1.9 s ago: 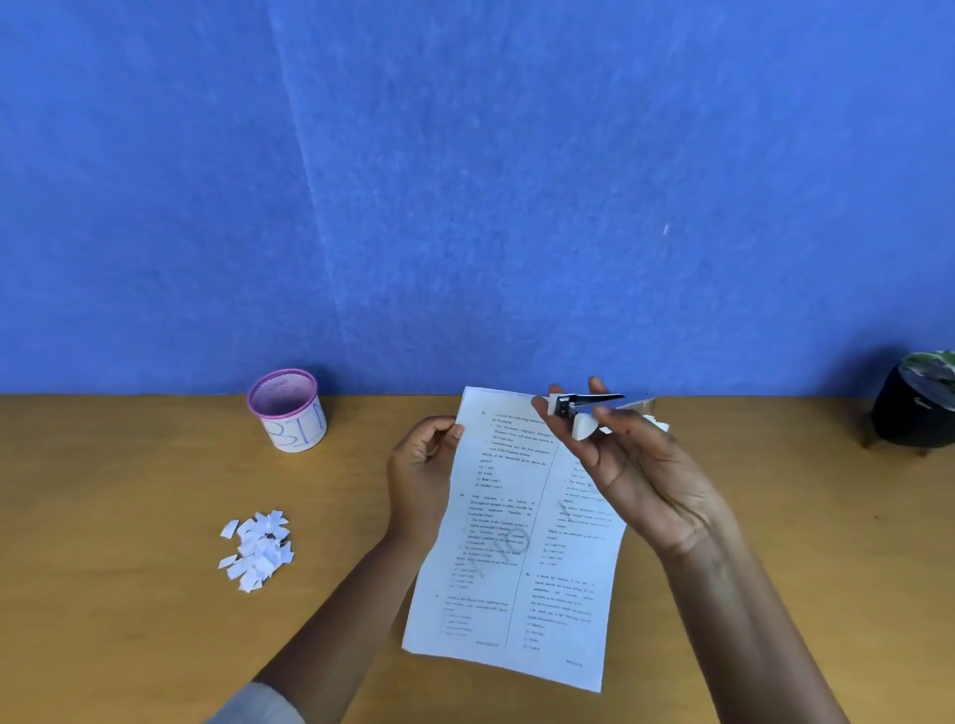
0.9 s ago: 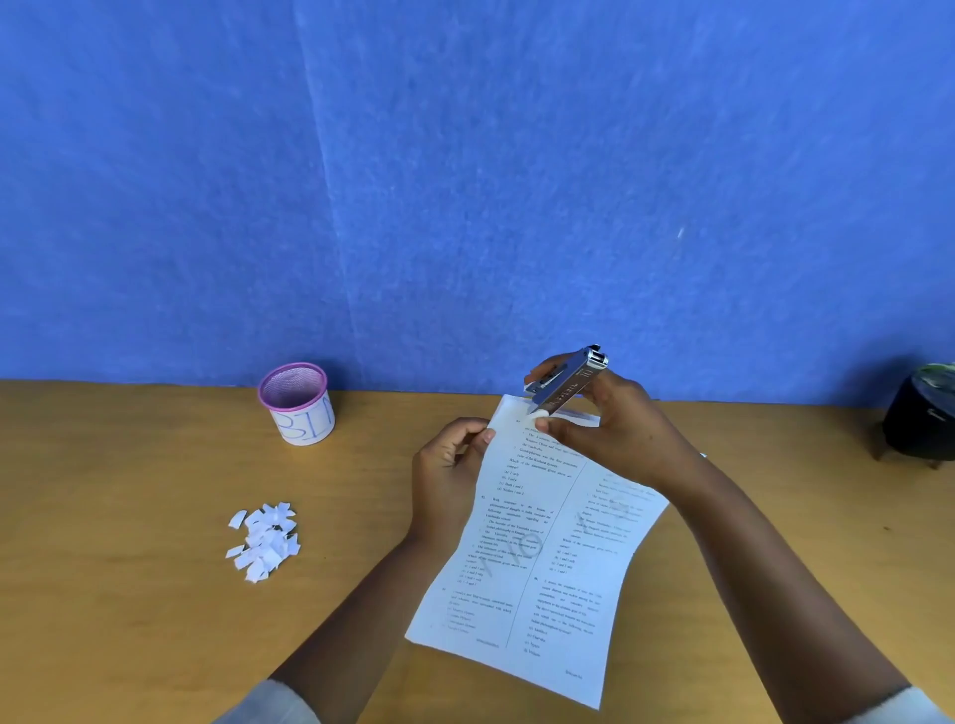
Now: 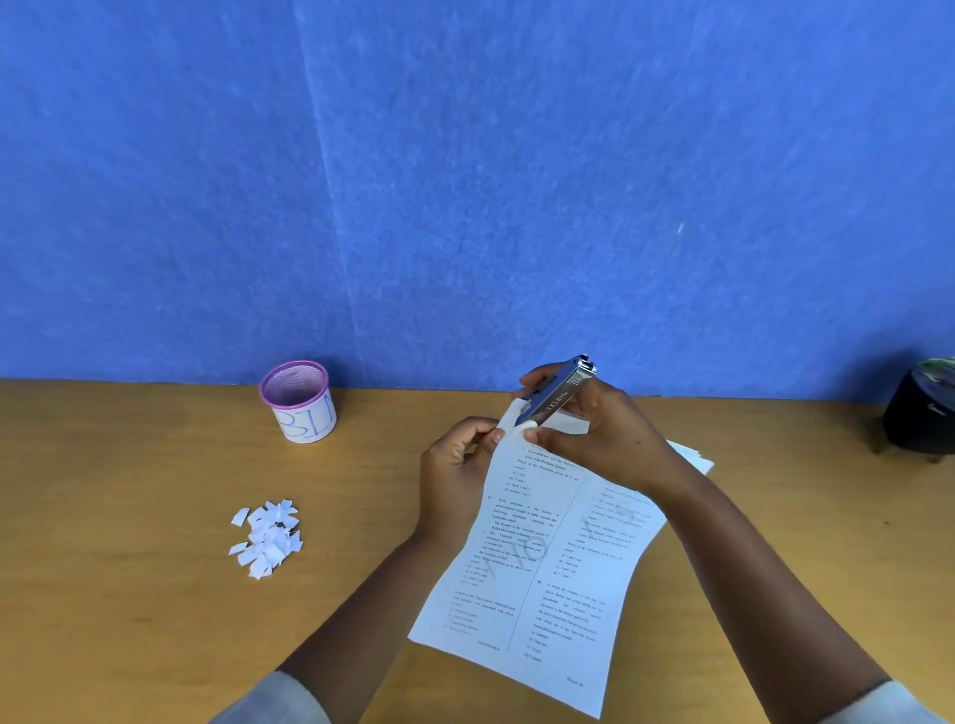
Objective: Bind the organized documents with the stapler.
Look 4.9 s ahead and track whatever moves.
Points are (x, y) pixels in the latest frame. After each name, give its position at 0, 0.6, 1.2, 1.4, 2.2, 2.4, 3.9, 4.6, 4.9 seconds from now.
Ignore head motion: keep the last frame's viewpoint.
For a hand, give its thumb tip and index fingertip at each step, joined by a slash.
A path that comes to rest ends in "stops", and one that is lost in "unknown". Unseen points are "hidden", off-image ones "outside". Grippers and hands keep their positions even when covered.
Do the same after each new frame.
blue and silver stapler: (555, 391) (548, 394) (543, 398) (543, 398) (564, 375) (649, 372) (700, 542) stops
stack of printed documents: (543, 555) (537, 558) (535, 553) (530, 545) (523, 547) (521, 543) (509, 518) (515, 538) (521, 527)
left hand: (500, 432)/(515, 436) (500, 434)/(513, 436) (545, 435)/(533, 376) (536, 438)/(530, 389) (502, 446)/(510, 446) (489, 446)/(500, 443) (485, 445)/(492, 401) (539, 430)/(528, 379) (547, 428)/(527, 359)
right hand: (523, 435)/(519, 388) (514, 435)/(508, 380) (522, 434)/(520, 395) (522, 435)/(514, 398) (520, 416)/(524, 368) (598, 399)/(607, 365) (536, 464)/(531, 442) (568, 422)/(532, 419) (566, 425)/(531, 424)

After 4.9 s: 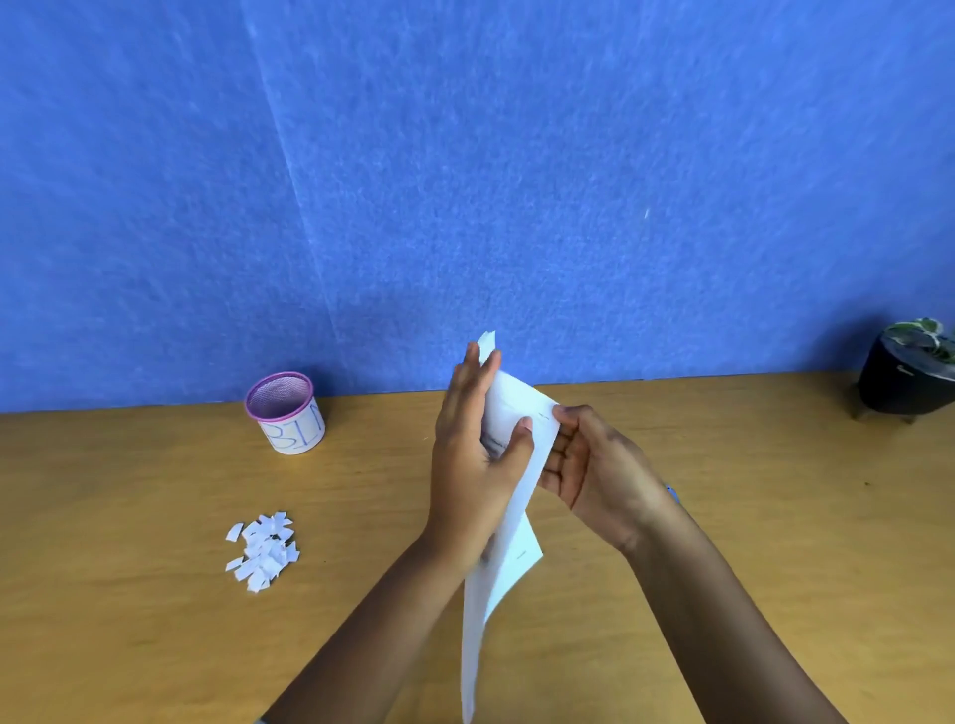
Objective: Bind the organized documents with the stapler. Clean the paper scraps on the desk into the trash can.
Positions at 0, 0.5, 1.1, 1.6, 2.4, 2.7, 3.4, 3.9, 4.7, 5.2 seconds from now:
stack of printed documents: (507, 515) (523, 553) (518, 517) (512, 525) (510, 529) (518, 490) (505, 480) (483, 496) (480, 484) (482, 473)
left hand: (526, 417)/(501, 351) (531, 418)/(507, 429) (508, 375)/(496, 377) (499, 381)/(490, 384) (493, 390)/(488, 393) (442, 359)/(443, 351) (398, 369)/(395, 355) (413, 517)/(410, 500) (424, 537)/(402, 495) (430, 522)/(389, 491)
right hand: (545, 413)/(510, 414) (530, 418)/(506, 435) (512, 379)/(505, 387) (515, 380)/(490, 393) (513, 389)/(493, 399) (526, 458)/(522, 461) (544, 517)/(536, 518) (566, 508)/(544, 509) (545, 515)/(541, 499) (551, 505)/(577, 478)

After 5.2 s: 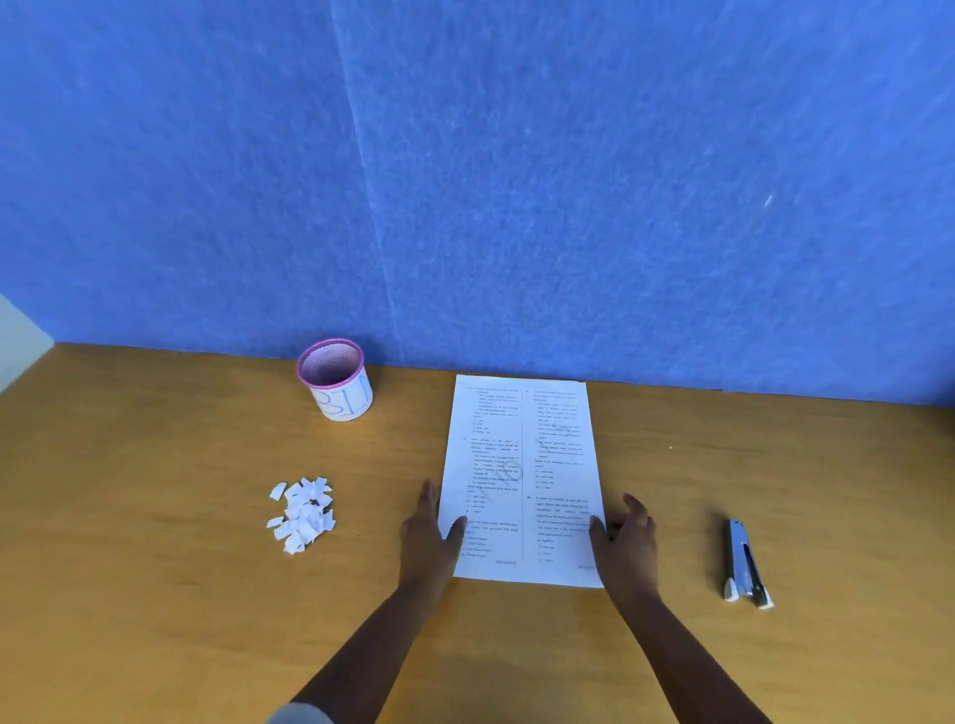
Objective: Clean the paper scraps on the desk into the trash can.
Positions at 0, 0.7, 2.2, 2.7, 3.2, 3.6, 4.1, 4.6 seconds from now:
pile of white paper scraps: (303, 514) (303, 514) (300, 451) (314, 349) (293, 517) (295, 522) (292, 529) (302, 525)
left hand: (464, 516)/(426, 476) (345, 521)/(320, 469) (298, 444)/(302, 443) (314, 347)/(326, 342) (291, 394)/(304, 363) (299, 509)/(320, 478) (288, 538)/(293, 491) (299, 543)/(314, 493)
right hand: (595, 519)/(628, 494) (427, 528)/(434, 494) (312, 445)/(312, 441) (330, 357)/(327, 357) (358, 396)/(349, 373) (336, 516)/(328, 477) (337, 537)/(350, 501) (309, 563)/(330, 499)

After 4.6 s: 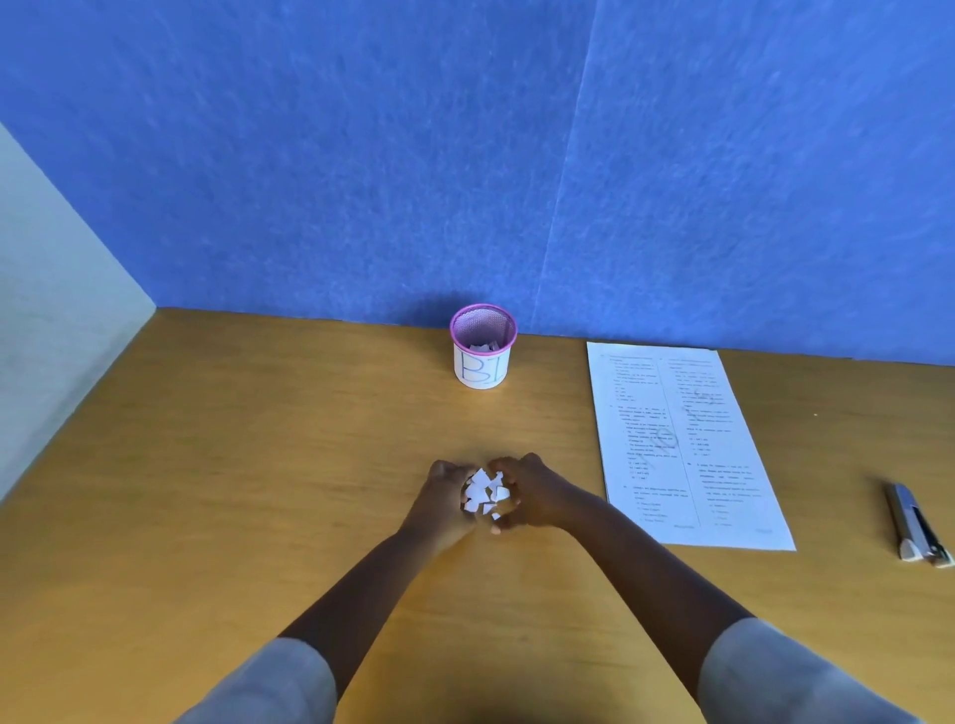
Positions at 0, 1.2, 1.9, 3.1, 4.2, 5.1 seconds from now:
pile of white paper scraps: (485, 493) (500, 486) (502, 314) (480, 348) stops
left hand: (472, 511)/(474, 461) (484, 485)/(490, 486) (486, 325)/(491, 309) (476, 498)/(476, 483) (466, 495)/(473, 487) (474, 496)/(473, 492)
right hand: (490, 530)/(489, 467) (496, 483)/(499, 475) (498, 322)/(505, 322) (495, 497)/(483, 479) (484, 497)/(478, 497) (489, 498)/(486, 490)

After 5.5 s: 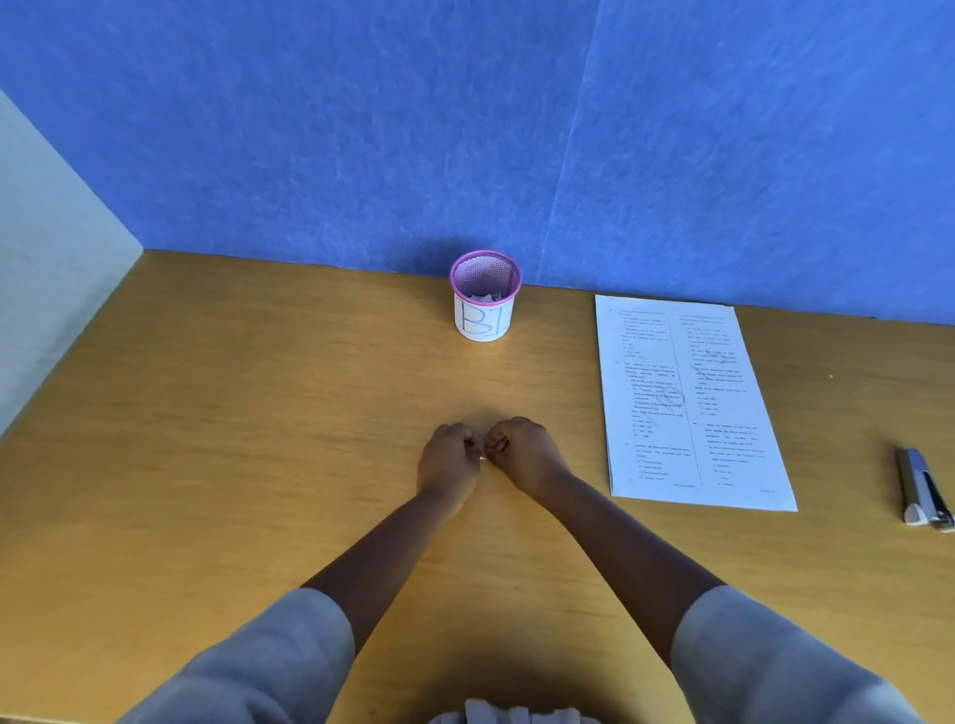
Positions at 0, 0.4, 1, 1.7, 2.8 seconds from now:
left hand: (472, 442)/(477, 446) (460, 434)/(472, 434) (465, 438)/(472, 421) (534, 459)/(537, 419) (690, 492)/(667, 436)
right hand: (489, 447)/(487, 448) (503, 353)/(508, 356) (507, 280)/(501, 283) (639, 392)/(619, 379) (708, 481)/(739, 432)

